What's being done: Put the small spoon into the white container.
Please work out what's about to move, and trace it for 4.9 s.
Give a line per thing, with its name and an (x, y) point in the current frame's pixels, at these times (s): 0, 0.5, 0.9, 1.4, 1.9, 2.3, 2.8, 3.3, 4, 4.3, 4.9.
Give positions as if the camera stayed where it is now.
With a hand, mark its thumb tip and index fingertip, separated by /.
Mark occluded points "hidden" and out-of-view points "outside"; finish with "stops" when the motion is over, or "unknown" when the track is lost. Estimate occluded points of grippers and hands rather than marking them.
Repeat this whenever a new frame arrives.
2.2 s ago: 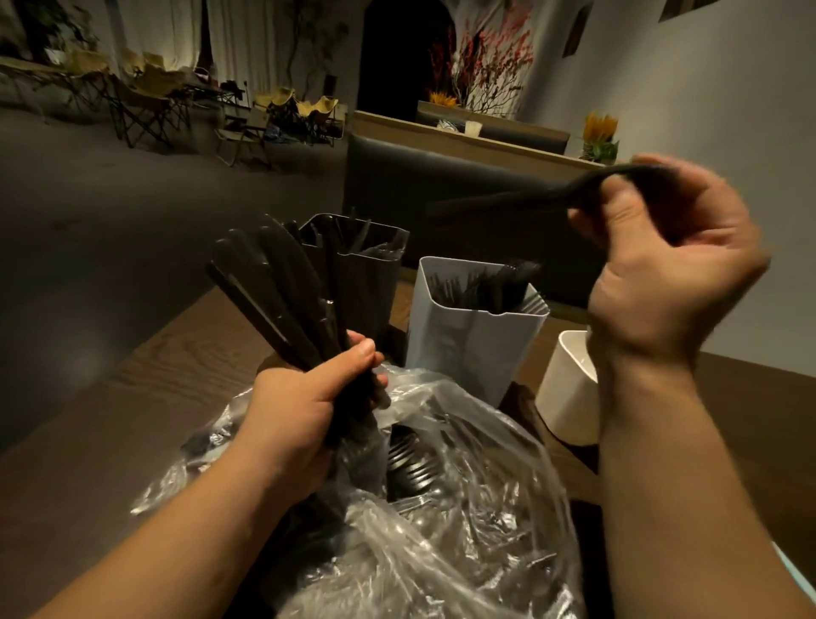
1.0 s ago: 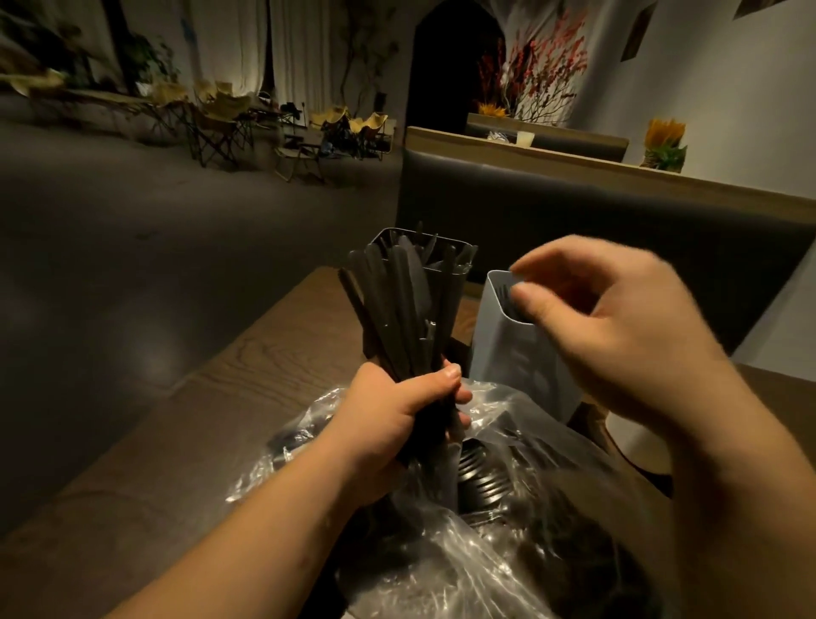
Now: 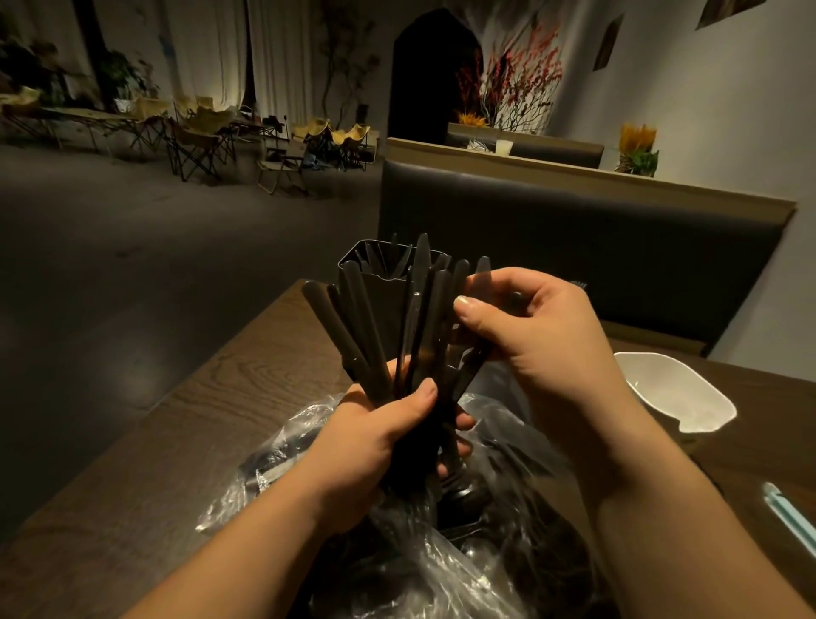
bundle of black plastic cutlery: (411, 380) (412, 384) (422, 394) (395, 386) (364, 376) (358, 373) (361, 371) (389, 375) (405, 395) stops
few black plastic knives: (465, 338) (625, 282) (521, 366) (547, 232) (451, 190) (404, 238) (385, 255) hidden hidden hidden hidden
small clear plastic spoon: hidden hidden hidden hidden (354, 320) (347, 317) (350, 314) (403, 330) (420, 343) (414, 356) (584, 265)
left hand: (435, 385)/(455, 377) (449, 401)/(466, 388) (461, 424)/(482, 413) (430, 376)/(440, 378) (400, 346)/(408, 351) (390, 339)/(400, 346) (393, 341)/(405, 343) (427, 385)/(438, 378) (448, 395)/(449, 405) (443, 398)/(451, 401) (450, 391)/(458, 391)
right hand: (455, 302)/(456, 286) (698, 210)/(670, 198) (486, 261)/(456, 295) (593, 157)/(572, 147) (488, 93)/(468, 106) (393, 206)/(383, 215) (381, 243)/(377, 228) (386, 282)/(387, 256) (419, 319)/(422, 272) (408, 323)/(422, 314) (602, 213)/(585, 206)

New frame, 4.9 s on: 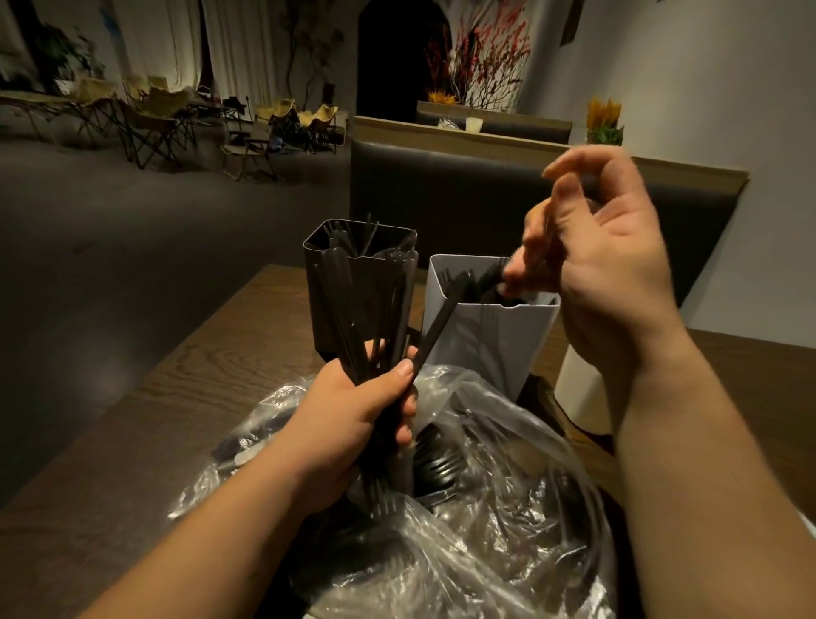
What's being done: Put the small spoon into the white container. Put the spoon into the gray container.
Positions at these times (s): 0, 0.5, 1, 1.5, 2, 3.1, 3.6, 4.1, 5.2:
bundle of black plastic cutlery: (379, 370) (435, 394) (547, 401) (538, 416) (521, 398) (427, 397) (411, 450) (456, 345) (396, 375)
small clear plastic spoon: (542, 230) (613, 271) (677, 330) (638, 358) hidden hidden hidden hidden hidden
left hand: (418, 362)/(427, 363) (480, 390)/(481, 388) (584, 392)/(596, 398) (577, 415)/(583, 421) (556, 387)/(564, 390) (486, 410)/(481, 394) (467, 476)/(478, 425) (396, 331)/(485, 382) (422, 352)/(432, 381)
right hand: (557, 177)/(540, 170) (614, 282)/(600, 270) (682, 310)/(678, 299) (628, 335)/(635, 330) (614, 307)/(609, 284) (484, 317)/(493, 297) (448, 375)/(428, 365) (476, 365)/(465, 344) (418, 433)/(431, 449)

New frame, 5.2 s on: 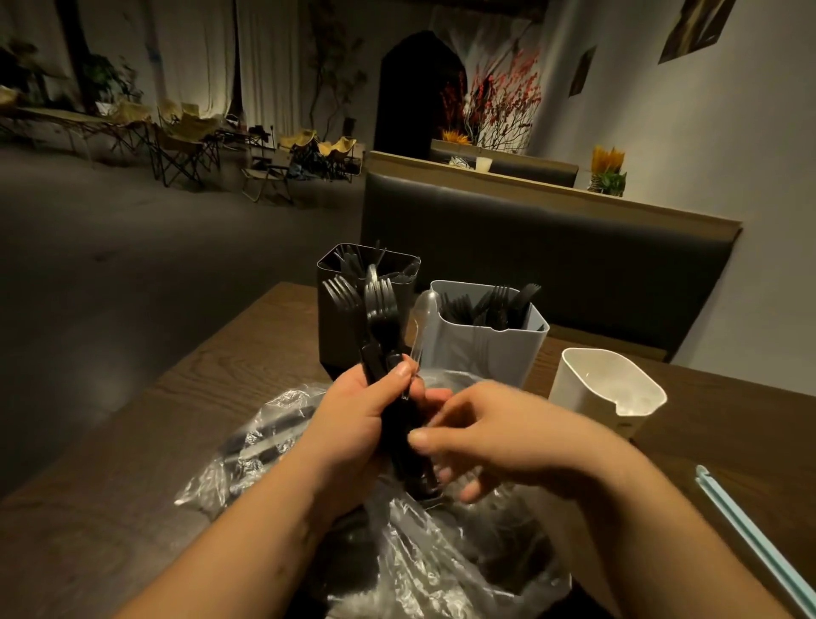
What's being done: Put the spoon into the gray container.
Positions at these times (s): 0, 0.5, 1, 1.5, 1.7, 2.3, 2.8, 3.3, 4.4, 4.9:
bundle of black plastic cutlery: (393, 383) (421, 396) (429, 407) (430, 404) (422, 404) (421, 404) (425, 408) (427, 411) (415, 406) (416, 412)
small clear plastic spoon: (421, 332) (505, 344) (621, 384) hidden hidden hidden hidden hidden hidden hidden
small bunch of black plastic forks: hidden (445, 372) (461, 383) (464, 381) (456, 383) (467, 386) (474, 408) (460, 421) (514, 366) (494, 369)
left hand: (417, 364)/(424, 390) (454, 393)/(462, 404) (472, 414)/(462, 407) (472, 416)/(460, 409) (467, 415)/(452, 404) (459, 405)/(452, 401) (476, 418)/(464, 414) (480, 433)/(464, 421) (459, 401)/(477, 403) (461, 414)/(460, 418)
right hand: (408, 435)/(420, 453) (546, 294)/(546, 281) (604, 370)/(615, 363) (574, 319)/(580, 315) (443, 320)/(484, 301) (487, 322)/(479, 301) (480, 330)/(466, 295) (490, 335)/(476, 321) (567, 307)/(562, 293) (531, 307)/(527, 285)

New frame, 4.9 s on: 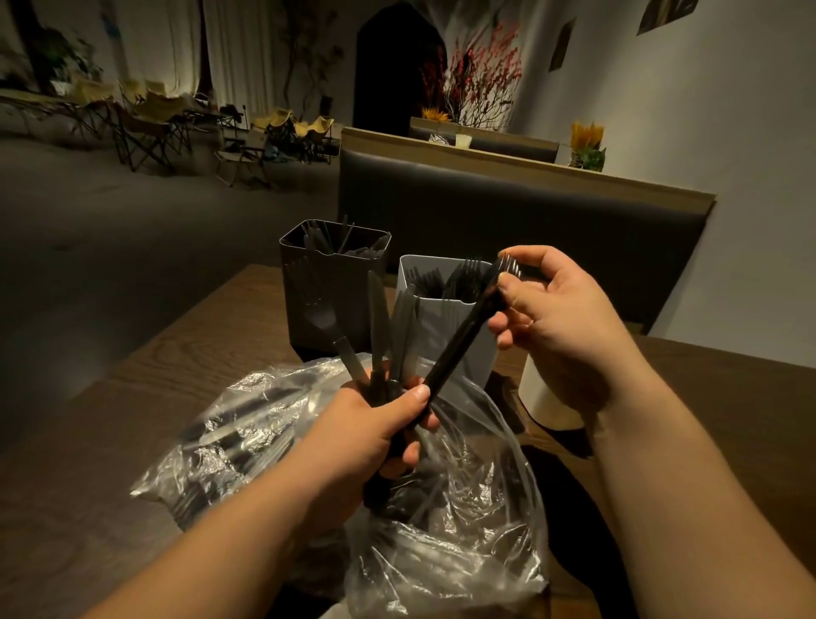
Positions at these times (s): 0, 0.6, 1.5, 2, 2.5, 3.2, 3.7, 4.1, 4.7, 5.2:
bundle of black plastic cutlery: (383, 389) (382, 391) (393, 391) (404, 394) (405, 395) (423, 401) (424, 402) (415, 402) (407, 398) (401, 387)
small bunch of black plastic forks: (462, 342) (469, 336) (496, 288) hidden hidden hidden hidden hidden hidden hidden
pair of black plastic forks: hidden hidden hidden hidden (430, 363) (438, 364) (432, 396) (598, 232) (517, 283) hidden
left hand: (429, 390)/(429, 393) (427, 392)/(430, 389) (404, 356)/(426, 388) (424, 367)/(451, 366) (429, 380)/(448, 374) (451, 408)/(460, 420) (451, 417)/(451, 428) (452, 420)/(449, 417) (442, 410)/(454, 399) (431, 380)/(450, 369)
right hand: (498, 277)/(495, 254) (511, 273)/(511, 237) (511, 281)/(500, 250) (473, 266)/(451, 254) (448, 299)/(433, 301) (453, 275)/(449, 261) (437, 293)/(432, 281) (686, 205)/(705, 206) (545, 252)/(553, 217) (480, 250)/(475, 244)

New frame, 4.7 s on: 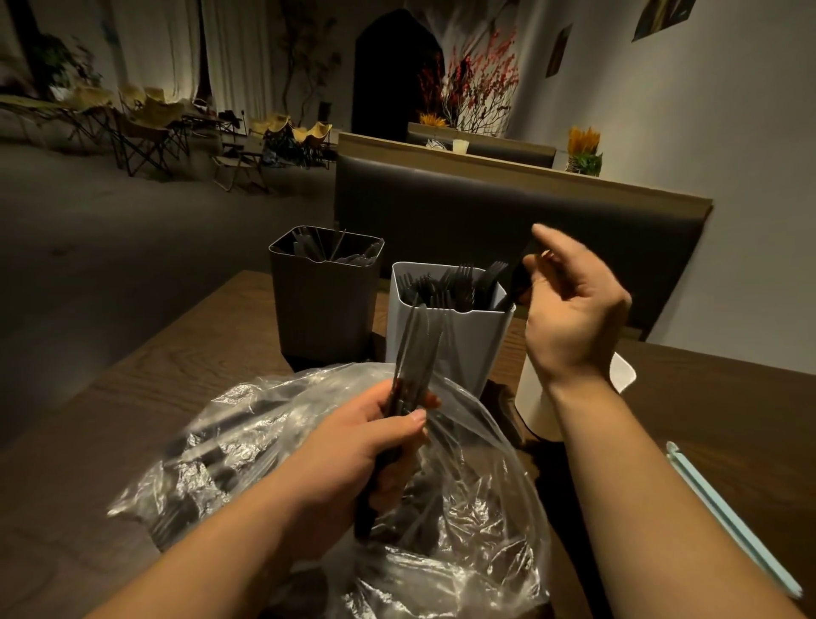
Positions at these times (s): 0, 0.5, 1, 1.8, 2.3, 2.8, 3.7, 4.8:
bundle of black plastic cutlery: (398, 411) (392, 400) (397, 398) (403, 400) (397, 393) (402, 397) (405, 397) (391, 403)
left hand: (433, 424)/(447, 412) (422, 394)/(442, 381) (413, 393)/(437, 379) (411, 387)/(431, 399) (386, 368)/(400, 372) (401, 377)/(423, 401) (406, 386)/(423, 409) (400, 376)/(426, 401)
right hand: (541, 259)/(549, 223) (474, 258)/(469, 251) (423, 314)/(416, 327) (403, 320)/(411, 335) (418, 310)/(408, 317) (424, 312)/(412, 310) (413, 317)/(412, 325) (408, 323)/(399, 267)

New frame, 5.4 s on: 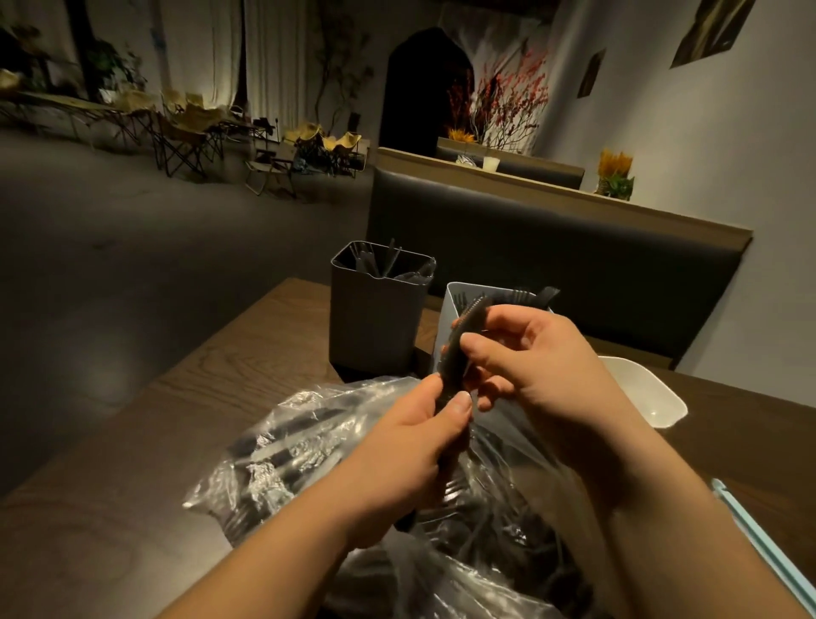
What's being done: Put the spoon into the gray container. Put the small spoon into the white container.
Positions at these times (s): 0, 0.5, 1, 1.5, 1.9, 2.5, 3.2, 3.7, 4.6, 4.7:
bundle of black plastic cutlery: (446, 396) (484, 183) (430, 205) (430, 197) (402, 232) (376, 262) (384, 262) stops
clear plastic bag of cutlery: (405, 504) (405, 504) (405, 504) (405, 504) (405, 504) (405, 504) (389, 465) (364, 452) (357, 458) (360, 460)
left hand: (471, 397)/(495, 401) (410, 355)/(391, 340) (409, 355)/(402, 353) (406, 354)/(401, 354) (408, 354)/(403, 354) (404, 352)/(395, 350) (441, 474)/(437, 439) (341, 533)/(319, 456) (315, 487)/(292, 476) (315, 498)/(293, 474)
right hand: (462, 341)/(451, 334) (513, 139)/(504, 128) (452, 160)/(447, 152) (462, 149)/(460, 141) (417, 187)/(419, 170) (379, 256)/(383, 219) (461, 519)/(454, 434) (371, 491)/(358, 450) (363, 512)/(309, 436) (370, 499)/(322, 425)

